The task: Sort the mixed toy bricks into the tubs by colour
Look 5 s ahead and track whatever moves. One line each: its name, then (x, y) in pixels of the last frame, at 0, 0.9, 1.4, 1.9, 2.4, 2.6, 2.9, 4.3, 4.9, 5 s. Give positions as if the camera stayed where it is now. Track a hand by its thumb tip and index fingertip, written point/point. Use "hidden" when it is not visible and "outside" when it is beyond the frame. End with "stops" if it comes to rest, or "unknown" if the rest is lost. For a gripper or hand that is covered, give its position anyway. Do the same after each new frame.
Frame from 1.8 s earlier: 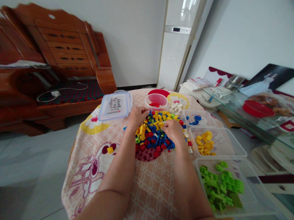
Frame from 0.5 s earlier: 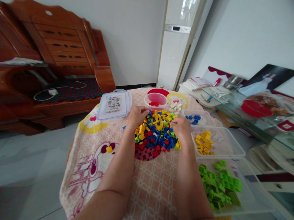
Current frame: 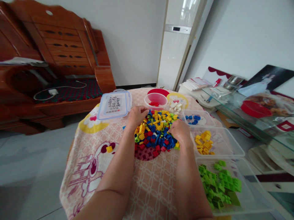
white toy brick: hidden hidden hidden hidden hidden (169, 125) (168, 127) hidden (164, 120) (174, 111)
right hand: (171, 130)/(171, 130) (187, 118)/(190, 114) (175, 121)/(172, 123) (175, 131)/(175, 130) (174, 131)/(174, 131) (172, 125)/(172, 129) (169, 125)/(169, 126) (158, 133)/(156, 132) (167, 121)/(165, 122) (173, 114)/(172, 113)

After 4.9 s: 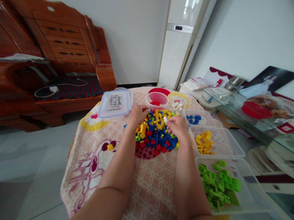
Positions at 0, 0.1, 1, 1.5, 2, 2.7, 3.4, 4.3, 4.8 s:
white toy brick: (165, 120) (175, 110) hidden hidden hidden hidden hidden hidden hidden
right hand: (168, 121)/(166, 121) (174, 113)/(173, 113) (168, 126)/(167, 128) (174, 119)/(173, 118) (181, 116)/(179, 115) (174, 122)/(172, 122) (175, 122)/(173, 121) (174, 121)/(172, 120) (187, 117)/(186, 114)

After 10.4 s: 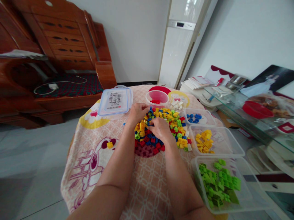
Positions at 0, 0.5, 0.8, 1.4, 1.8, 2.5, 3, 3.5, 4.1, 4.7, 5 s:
small blue toy brick: hidden hidden hidden hidden hidden (168, 115) (193, 116) hidden hidden hidden hidden
right hand: (148, 127)/(149, 127) (160, 117)/(160, 118) (190, 115)/(193, 112) (159, 119)/(157, 119) (154, 125)/(151, 123) (165, 117)/(165, 116) (190, 115)/(193, 111) (156, 115)/(153, 115) (151, 123)/(150, 123) (179, 114)/(178, 112) (187, 116)/(188, 111)

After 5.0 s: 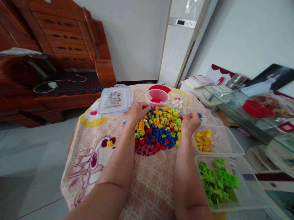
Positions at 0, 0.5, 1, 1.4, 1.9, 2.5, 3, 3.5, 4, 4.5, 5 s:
right hand: (187, 115)/(188, 110) (160, 113)/(156, 112) (149, 123)/(146, 126) (148, 123)/(146, 124) (149, 121)/(148, 125) (186, 115)/(185, 112) (161, 118)/(156, 117) (164, 118)/(160, 116) (160, 123)/(156, 121) (162, 120)/(161, 120) (174, 113)/(175, 113)

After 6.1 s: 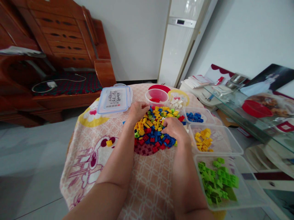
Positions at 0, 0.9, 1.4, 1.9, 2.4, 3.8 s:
left hand: (149, 107)/(149, 109) (148, 108)/(149, 109) (148, 107)/(149, 110) (148, 107)/(149, 109) (157, 111)/(158, 110) (140, 111)/(141, 105)
right hand: (163, 132)/(164, 129) (191, 113)/(191, 111) (168, 115)/(166, 117) (148, 132)/(149, 130) (158, 117)/(158, 117) (182, 110)/(180, 106)

